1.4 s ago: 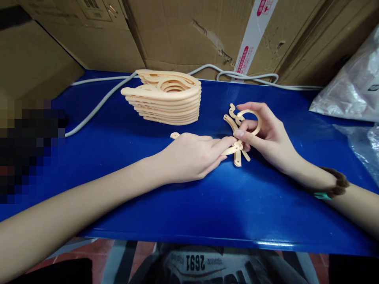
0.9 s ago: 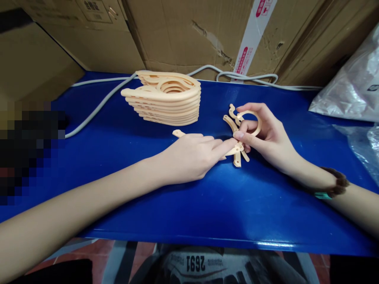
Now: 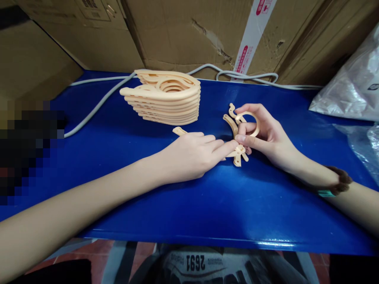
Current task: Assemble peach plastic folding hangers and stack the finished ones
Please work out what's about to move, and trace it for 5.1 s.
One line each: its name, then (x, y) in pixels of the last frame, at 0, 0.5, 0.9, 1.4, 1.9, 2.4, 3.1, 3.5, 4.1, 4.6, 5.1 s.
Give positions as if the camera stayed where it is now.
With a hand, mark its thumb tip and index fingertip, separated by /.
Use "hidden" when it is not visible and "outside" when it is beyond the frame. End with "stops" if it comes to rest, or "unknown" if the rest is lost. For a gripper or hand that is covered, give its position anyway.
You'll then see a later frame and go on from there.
left hand: (223, 155)/(232, 145) (222, 153)/(233, 144) (223, 152)/(232, 144) (221, 151)/(232, 144) (222, 156)/(233, 148) (220, 157)/(230, 150) (223, 153)/(236, 142) (228, 152)/(238, 137) (222, 152)/(238, 143) stops
right hand: (236, 137)/(237, 114) (236, 138)/(234, 115) (236, 137)/(235, 114) (235, 138)/(235, 115) (232, 140)/(232, 119) (231, 142)/(229, 121) (238, 139)/(236, 113) (242, 135)/(237, 110) (242, 142)/(233, 116) stops

